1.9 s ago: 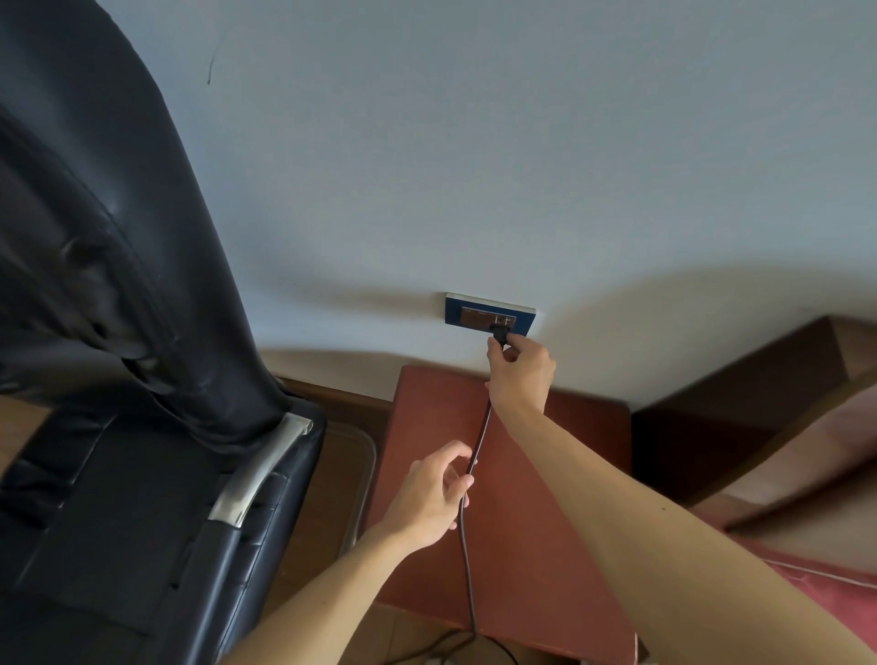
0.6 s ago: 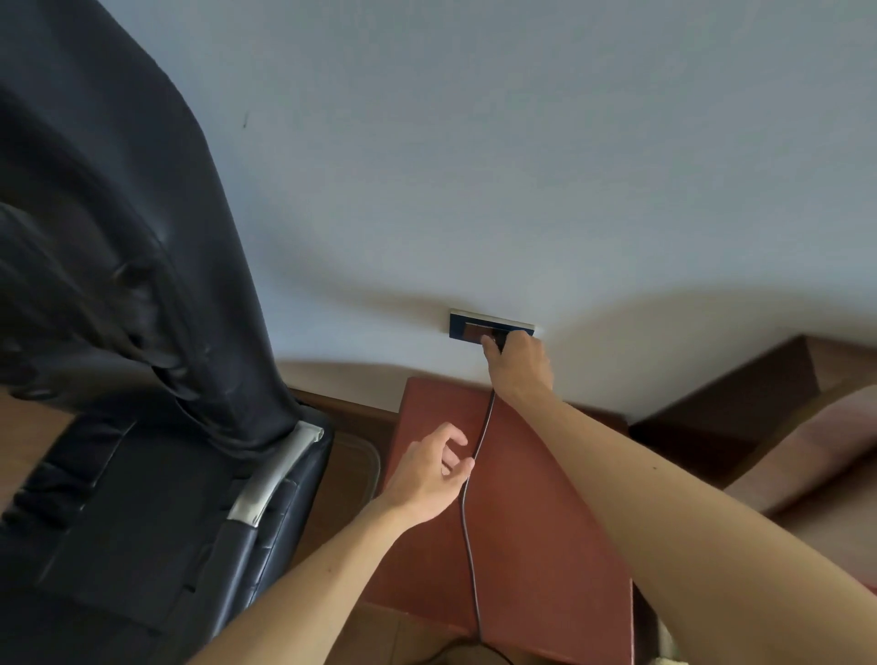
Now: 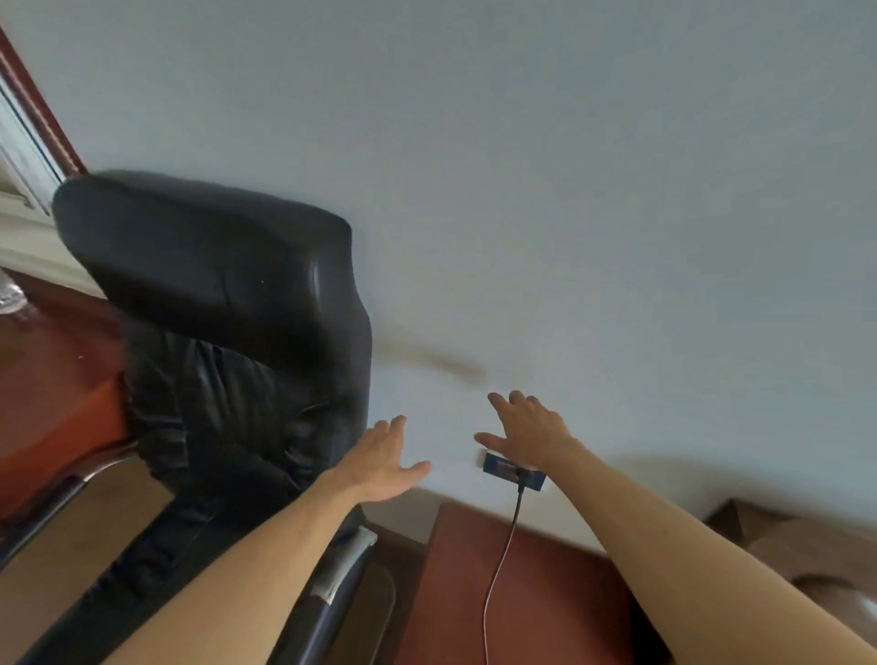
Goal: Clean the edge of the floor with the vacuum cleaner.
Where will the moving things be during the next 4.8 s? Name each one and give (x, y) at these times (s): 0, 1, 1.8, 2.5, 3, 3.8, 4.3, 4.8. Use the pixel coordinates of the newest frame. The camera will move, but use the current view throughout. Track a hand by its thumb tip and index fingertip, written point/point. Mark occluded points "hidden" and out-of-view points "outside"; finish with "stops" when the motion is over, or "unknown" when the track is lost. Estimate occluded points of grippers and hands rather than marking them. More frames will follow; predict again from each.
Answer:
right hand: (477, 433)/(497, 406) outside unknown

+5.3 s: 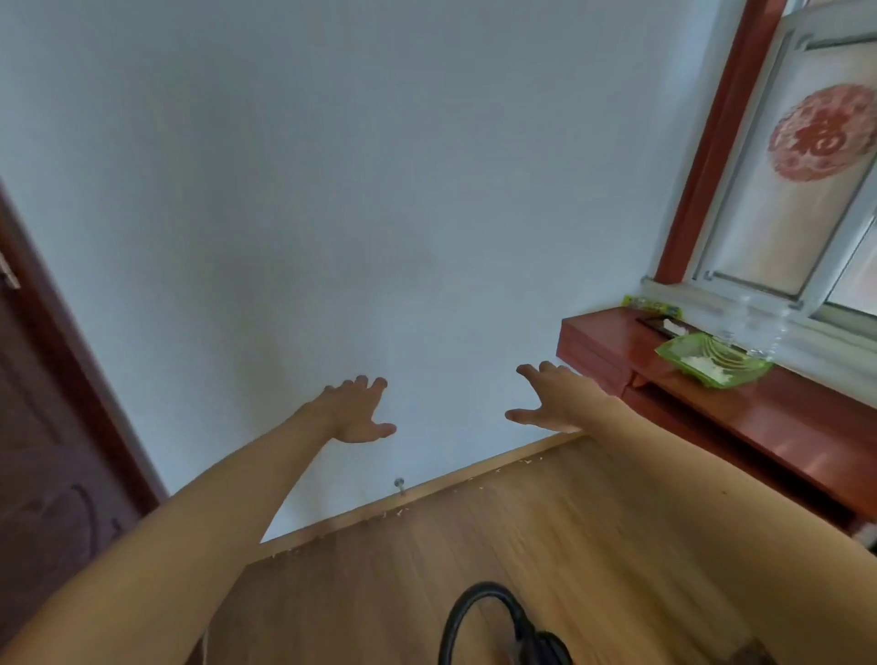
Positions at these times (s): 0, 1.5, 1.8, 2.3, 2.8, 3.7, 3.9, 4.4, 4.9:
black vacuum cleaner hose with nozzle: (462, 607) (462, 607) (462, 607) (462, 607) (462, 607) outside outside outside (565, 616)
left hand: (395, 427)/(382, 380) (608, 468)/(621, 448) (598, 551)/(614, 535) outside outside outside outside outside outside
right hand: (506, 412)/(520, 366) (663, 549)/(704, 550) (633, 645)/outside outside outside outside outside outside outside

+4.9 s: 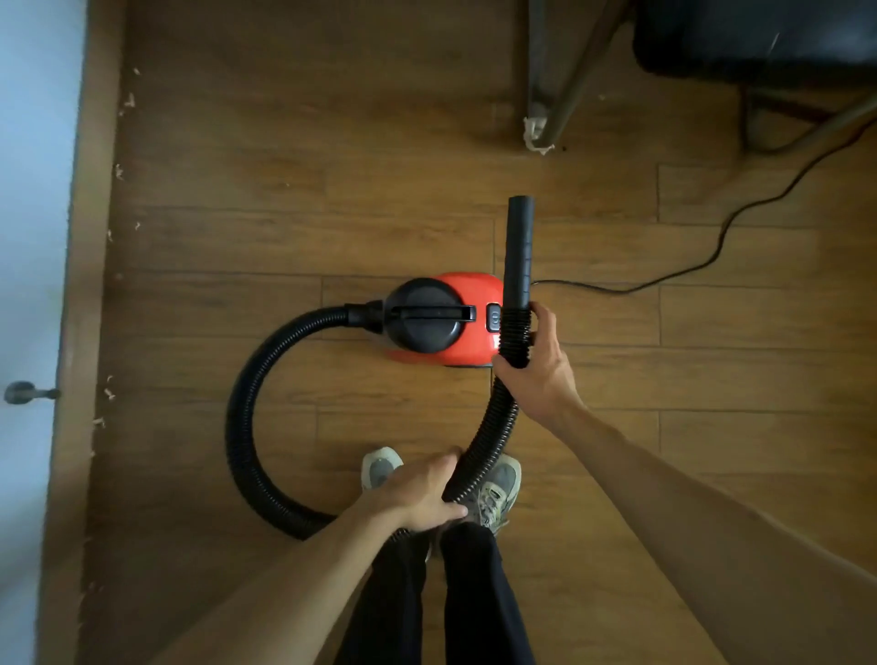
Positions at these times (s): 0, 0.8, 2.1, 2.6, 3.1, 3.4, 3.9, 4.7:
black vacuum cleaner hose with nozzle: (499, 415) (313, 396) (207, 528) (246, 498) (295, 442) (334, 398) (359, 385) (367, 369)
left hand: (470, 503)/(467, 463) (286, 499)/(274, 473) (140, 635)/(76, 617) (169, 564)/(108, 558) (246, 457)/(210, 438) (309, 387)/(280, 373) (354, 352)/(330, 333) (388, 328)/(369, 307)
right hand: (497, 357)/(524, 304) (184, 394)/(153, 331) (63, 631)/(25, 631) (103, 575)/(82, 546) (187, 444)/(210, 413) (332, 368)/(352, 357) (440, 329)/(477, 328) (446, 316)/(470, 316)

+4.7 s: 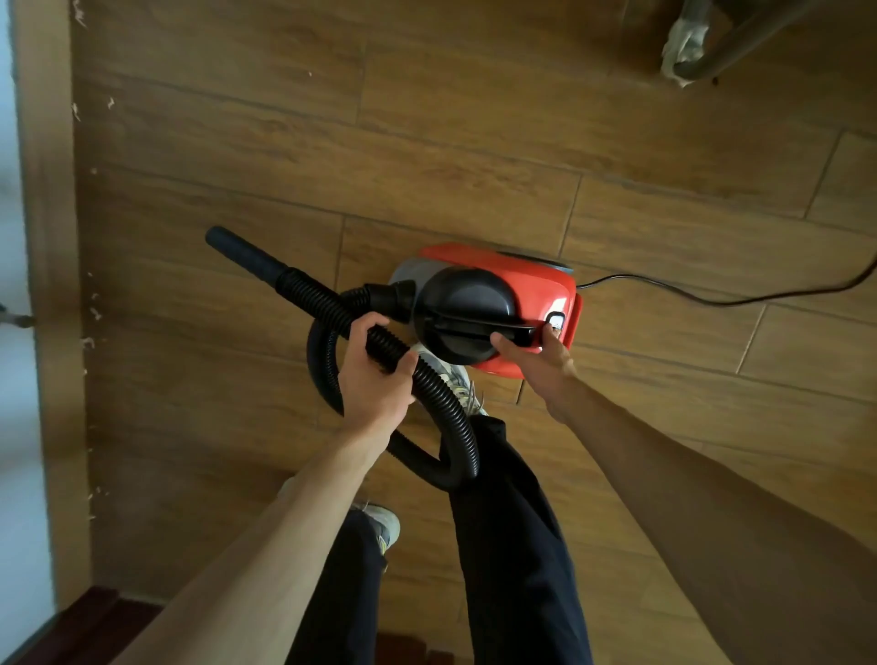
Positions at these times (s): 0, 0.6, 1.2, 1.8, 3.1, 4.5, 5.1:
black vacuum cleaner hose with nozzle: (384, 348) (367, 367) (276, 427) (182, 538) (60, 631) (110, 570) (97, 579)
left hand: (414, 353)/(393, 322) (402, 377)/(380, 344) (320, 442)/(296, 405) (237, 566)/(183, 535) (90, 631)/(49, 630) (117, 577)/(100, 572) (100, 580)/(75, 586)
right hand: (492, 333)/(521, 325) (484, 310)/(536, 274) (242, 402)/(211, 350) (168, 532)/(130, 490) (46, 630)/(21, 615) (115, 574)/(105, 558) (103, 581)/(94, 569)

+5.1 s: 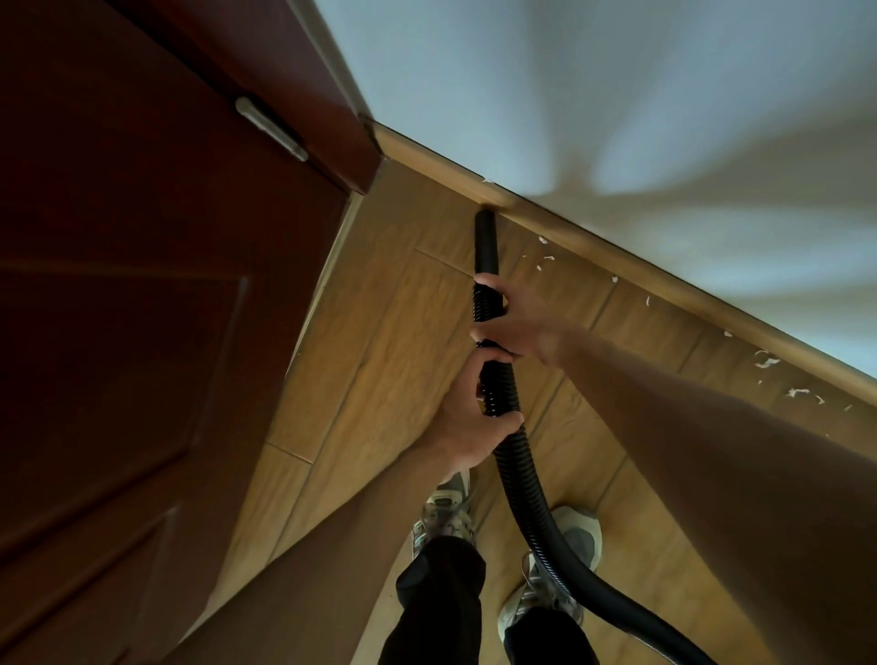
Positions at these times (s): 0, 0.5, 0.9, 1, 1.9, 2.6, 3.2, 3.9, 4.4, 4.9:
black vacuum cleaner hose with nozzle: (493, 354) (513, 389) (522, 411) (527, 406) (544, 382) (600, 407) (600, 411) (683, 454) (683, 455) (729, 505)
left hand: (520, 415)/(516, 362) (537, 459)/(536, 403) (537, 486)/(545, 429) (544, 479)/(550, 422) (562, 451)/(565, 395) (612, 485)/(628, 429) (605, 490)/(626, 437) (697, 533)/(717, 473) (686, 529)/(708, 476) (733, 579)/(757, 531)
right hand: (475, 338)/(472, 278) (496, 368)/(501, 312) (510, 388)/(524, 334) (515, 381)/(530, 328) (529, 356)/(539, 305) (593, 380)/(611, 337) (593, 385)/(609, 339) (681, 423)/(701, 384) (687, 428)/(708, 388) (736, 482)/(759, 443)

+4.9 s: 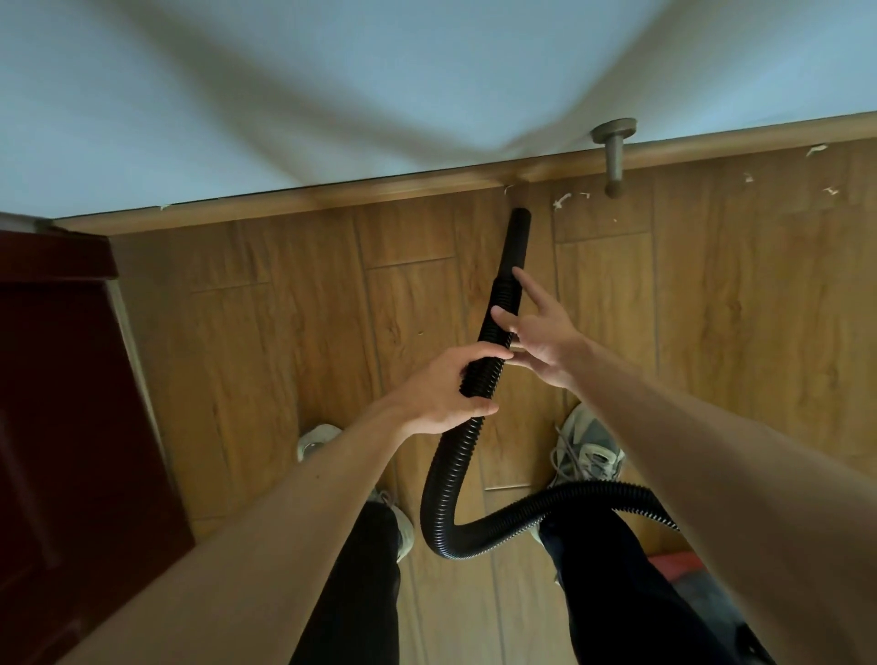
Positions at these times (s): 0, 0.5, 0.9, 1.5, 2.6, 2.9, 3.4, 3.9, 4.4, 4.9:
black vacuum cleaner hose with nozzle: (491, 343) (461, 329) (489, 327) (476, 318) (563, 316) (578, 348) (571, 294) (646, 294) (739, 281) (741, 266)
left hand: (500, 404)/(513, 351) (471, 387)/(481, 335) (498, 387)/(516, 335) (488, 379)/(503, 324) (569, 368)/(591, 324) (578, 403)/(606, 360) (577, 353)/(599, 307) (642, 345)/(673, 302) (734, 329)/(764, 294) (736, 323)/(771, 283)
right hand: (492, 319)/(509, 272) (459, 305)/(474, 255) (486, 303)/(500, 257) (469, 294)/(475, 245) (566, 290)/(588, 245) (583, 324)/(607, 285) (569, 271)/(584, 222) (653, 274)/(671, 232) (745, 263)/(760, 228) (742, 244)/(754, 206)

